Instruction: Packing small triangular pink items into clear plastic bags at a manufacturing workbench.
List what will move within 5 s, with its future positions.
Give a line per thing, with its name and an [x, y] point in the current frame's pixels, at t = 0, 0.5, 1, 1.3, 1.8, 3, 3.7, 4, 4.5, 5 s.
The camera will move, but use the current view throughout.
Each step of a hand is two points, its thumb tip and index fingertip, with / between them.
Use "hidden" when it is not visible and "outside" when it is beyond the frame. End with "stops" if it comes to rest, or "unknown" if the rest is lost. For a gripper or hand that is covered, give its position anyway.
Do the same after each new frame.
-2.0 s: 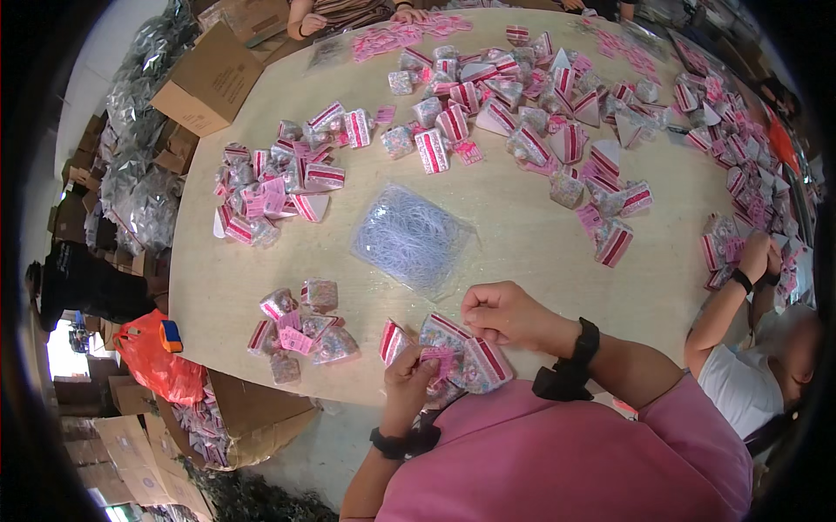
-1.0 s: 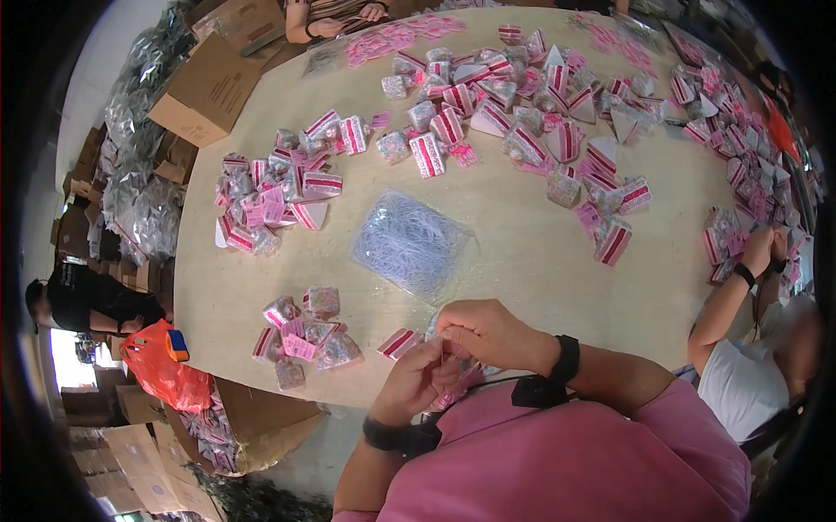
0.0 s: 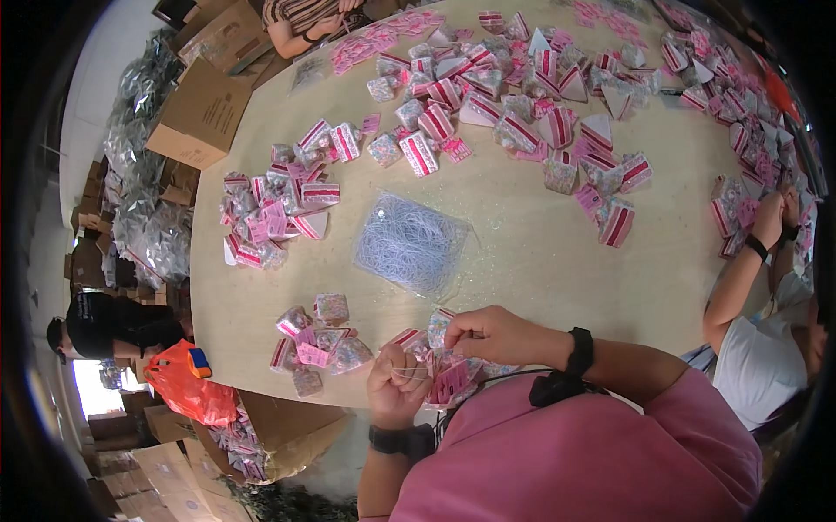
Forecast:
bunch of tagged pink triangular packets: [447, 368] [447, 375] [449, 376] [450, 376] [447, 377] [454, 374] [453, 374] [439, 374] [419, 382] [414, 384]
left hand: [387, 359]/[391, 376] [390, 362]/[389, 374] [390, 360]/[391, 372] [394, 356]/[394, 369] [393, 350]/[396, 366] [443, 335]/[449, 339] [437, 332]/[449, 340] [408, 328]/[420, 326] [393, 349]/[416, 338] [397, 367]/[390, 355]
right hand: [458, 350]/[451, 347] [439, 351]/[426, 343] [435, 363]/[435, 363] [436, 358]/[432, 360] [432, 365]/[429, 366] [464, 339]/[459, 328] [448, 338]/[448, 330] [445, 326]/[446, 323] [431, 444]/[432, 432] [424, 373]/[427, 375]

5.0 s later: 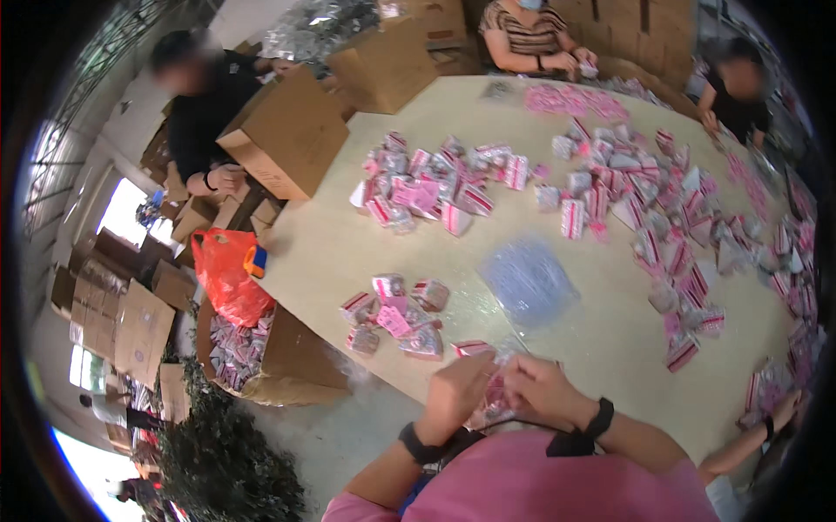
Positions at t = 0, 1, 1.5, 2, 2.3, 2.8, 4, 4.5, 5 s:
bunch of tagged pink triangular packets: [495, 389] [490, 385] [487, 389] [486, 399] [494, 397] [493, 396] [366, 231] [331, 235] [331, 235]
left hand: [492, 368]/[492, 356] [480, 367]/[481, 376] [479, 365]/[480, 374] [474, 360]/[475, 367] [479, 367]/[482, 376] [478, 360]/[489, 360] [351, 243]/[357, 245] [432, 374]/[417, 369] [415, 359]/[371, 334]
right hand: [507, 384]/[507, 387] [493, 369]/[498, 367] [497, 358]/[498, 359] [489, 374]/[484, 374] [490, 382]/[490, 383] [498, 371]/[499, 378] [568, 338]/[568, 345] [537, 353]/[539, 358] [550, 368]/[549, 371]

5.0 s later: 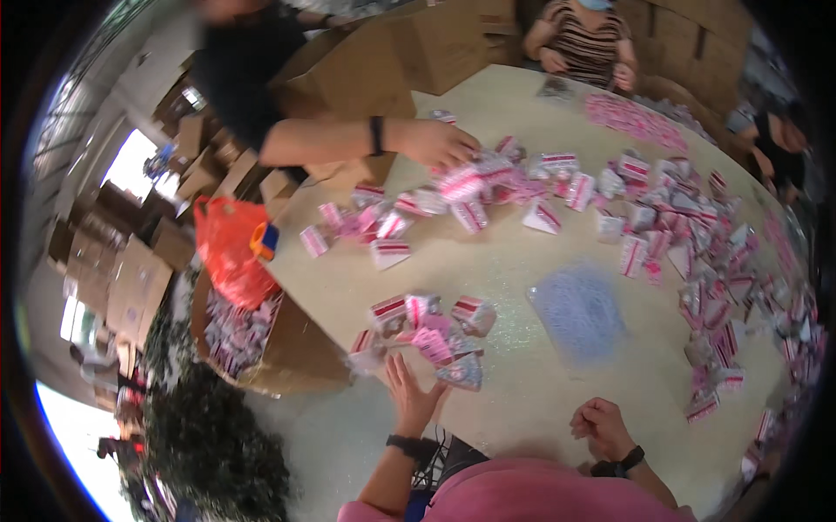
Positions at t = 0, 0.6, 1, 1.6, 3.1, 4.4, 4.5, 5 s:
bunch of tagged pink triangular packets: [428, 337] [416, 265] [420, 260] [420, 260] [420, 260] hidden hidden hidden
clear bag of white strings: [577, 313] [577, 313] [577, 313] [547, 353] [550, 322] stops
bunch of pink packets with stacked tags: hidden hidden hidden hidden [611, 411] [625, 407] [618, 444] [606, 446]
left hand: [445, 385]/[400, 355] [432, 292]/[401, 259] [502, 287]/[496, 269] [486, 343]/[487, 345] [618, 379]/[624, 373] [623, 382]/[621, 397] [612, 384]/[623, 402] [620, 415]/[621, 417]
right hand: [585, 410]/[583, 413] [601, 386]/[597, 390] [613, 347]/[624, 341] [686, 344]/[700, 335] [620, 426]/[624, 403] [644, 424]/[641, 414] [627, 437]/[627, 429] [620, 426]/[621, 413]

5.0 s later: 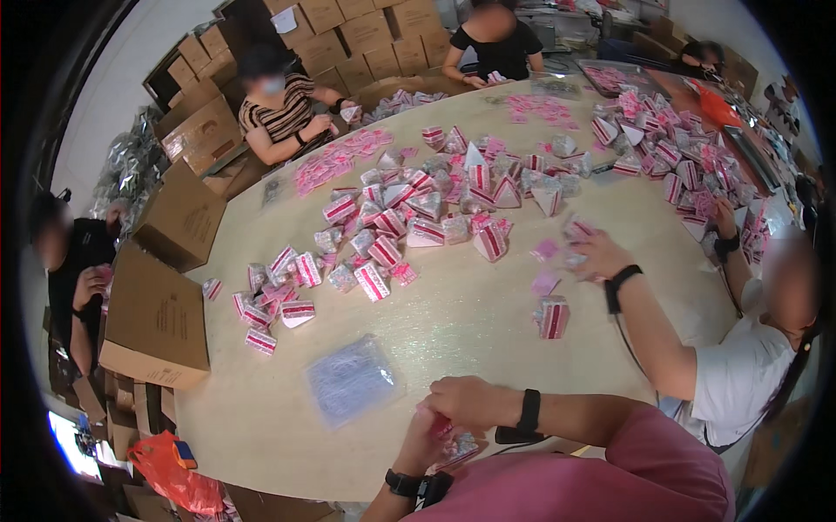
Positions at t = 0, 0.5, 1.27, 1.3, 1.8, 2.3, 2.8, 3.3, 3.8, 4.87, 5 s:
bunch of pink packets with stacked tags: [452, 437] [433, 417] [424, 430] [424, 432] [430, 418] [453, 438] [438, 437] [407, 442] [421, 445] [456, 445] [434, 424]
pink-striped triangular packet: [372, 281] [372, 281] [372, 281] [370, 289] [454, 376] [463, 447] hidden hidden hidden hidden hidden
pink-striped triangular packet: hidden [385, 255] [385, 255] [385, 255] [385, 255] [385, 255] [385, 255] [385, 255] [402, 267] [434, 432] [440, 437]
left hand: [435, 409]/[451, 405] [438, 408]/[446, 411] [421, 413]/[435, 419] [418, 412]/[434, 418] [380, 398]/[431, 405] [434, 409]/[437, 409] [435, 427]/[445, 425] [399, 433]/[408, 427] [413, 434]/[422, 432] [437, 415]/[444, 405] [438, 414]/[446, 409]
right hand: [446, 416]/[435, 407] [436, 324]/[433, 321] [425, 287]/[420, 280] [428, 290]/[422, 284] [476, 359]/[478, 356] [439, 425]/[431, 420] [403, 311]/[397, 294] [339, 292]/[328, 276] [402, 284]/[395, 272] [465, 425]/[435, 409] [473, 430]/[439, 415]

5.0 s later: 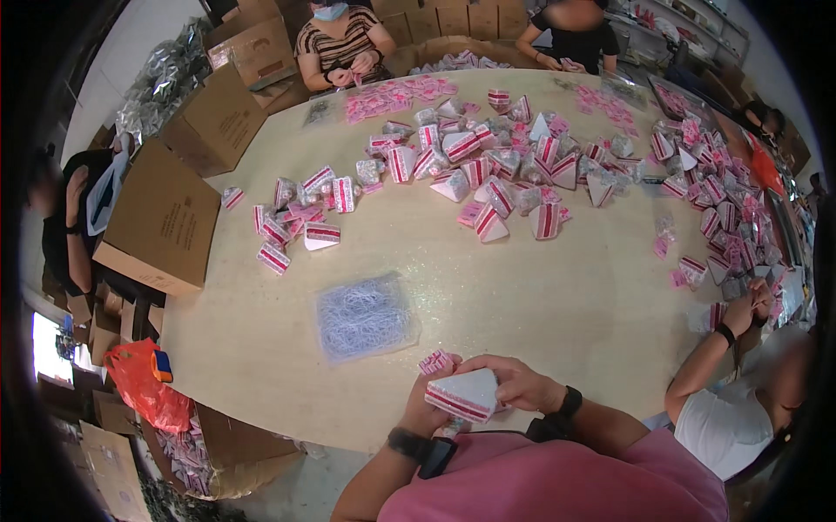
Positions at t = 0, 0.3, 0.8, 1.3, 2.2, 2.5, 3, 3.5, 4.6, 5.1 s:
bunch of pink packets with stacked tags: [447, 381] [432, 394] [454, 402] [460, 388] [436, 387] [433, 394] [446, 405] [464, 401] [454, 397] [450, 385]
pink-striped triangular packet: [462, 394] [468, 412] [478, 414] [487, 397] hidden hidden hidden hidden hidden hidden
pink-striped triangular packet: [545, 221] [545, 221] [545, 219] [535, 249] [536, 310] [532, 318] [541, 337] [508, 386] [517, 356] hidden
left hand: [453, 371]/[462, 367] [424, 368]/[433, 367] [428, 376]/[437, 378] [449, 362]/[455, 371] [467, 409]/[458, 380] [463, 414]/[448, 388] [448, 383]/[452, 381] [427, 359]/[462, 362] [465, 374]/[459, 355] [428, 356]/[451, 357]
right hand: [499, 393]/[459, 371] [476, 403]/[447, 390] [548, 236]/[563, 216] [539, 232]/[542, 231] [564, 276]/[530, 288] [559, 287]/[528, 297] [570, 295]/[527, 310] [540, 371]/[504, 344] [478, 400]/[469, 382] [485, 406]/[477, 396]

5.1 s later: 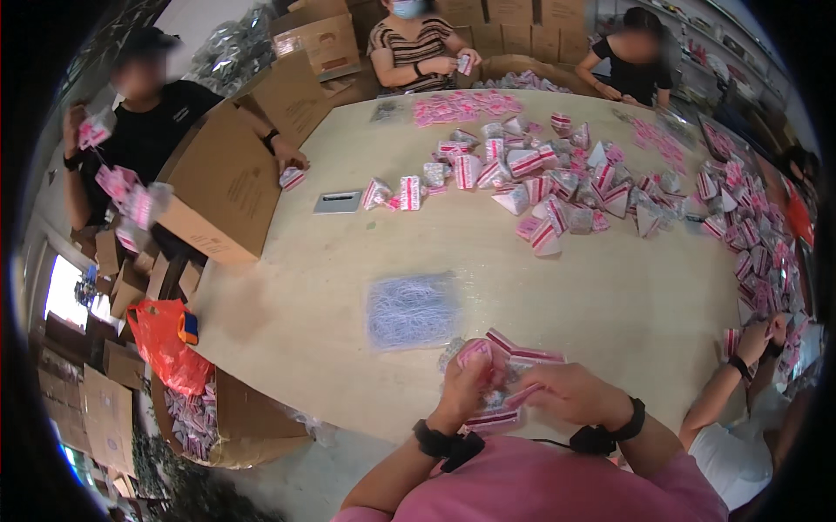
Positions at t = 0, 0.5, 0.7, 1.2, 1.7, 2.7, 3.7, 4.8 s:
bunch of pink packets with stacked tags: [496, 378] [497, 384] [498, 378] [496, 386] [489, 391] [455, 390] [467, 365] [432, 327]
pink-striped triangular packet: [545, 239] [545, 239] [545, 239] [545, 239] [545, 239] [545, 239] [514, 432] [528, 407]
pink-striped triangular packet: hidden hidden hidden [549, 265] [575, 316] stops
left hand: [480, 349]/[499, 355] [453, 349]/[498, 350] [487, 354]/[506, 352] [492, 366]/[502, 364] [479, 375]/[489, 376] [480, 429]/[464, 387] [405, 329]/[461, 325] [348, 285]/[403, 280]
right hand: [528, 401]/[522, 391] [491, 370]/[492, 361] [492, 351]/[493, 330] [548, 263]/[551, 249] [515, 369]/[512, 352] [532, 394]/[530, 383] [543, 415]/[540, 414] [567, 389]/[563, 387]

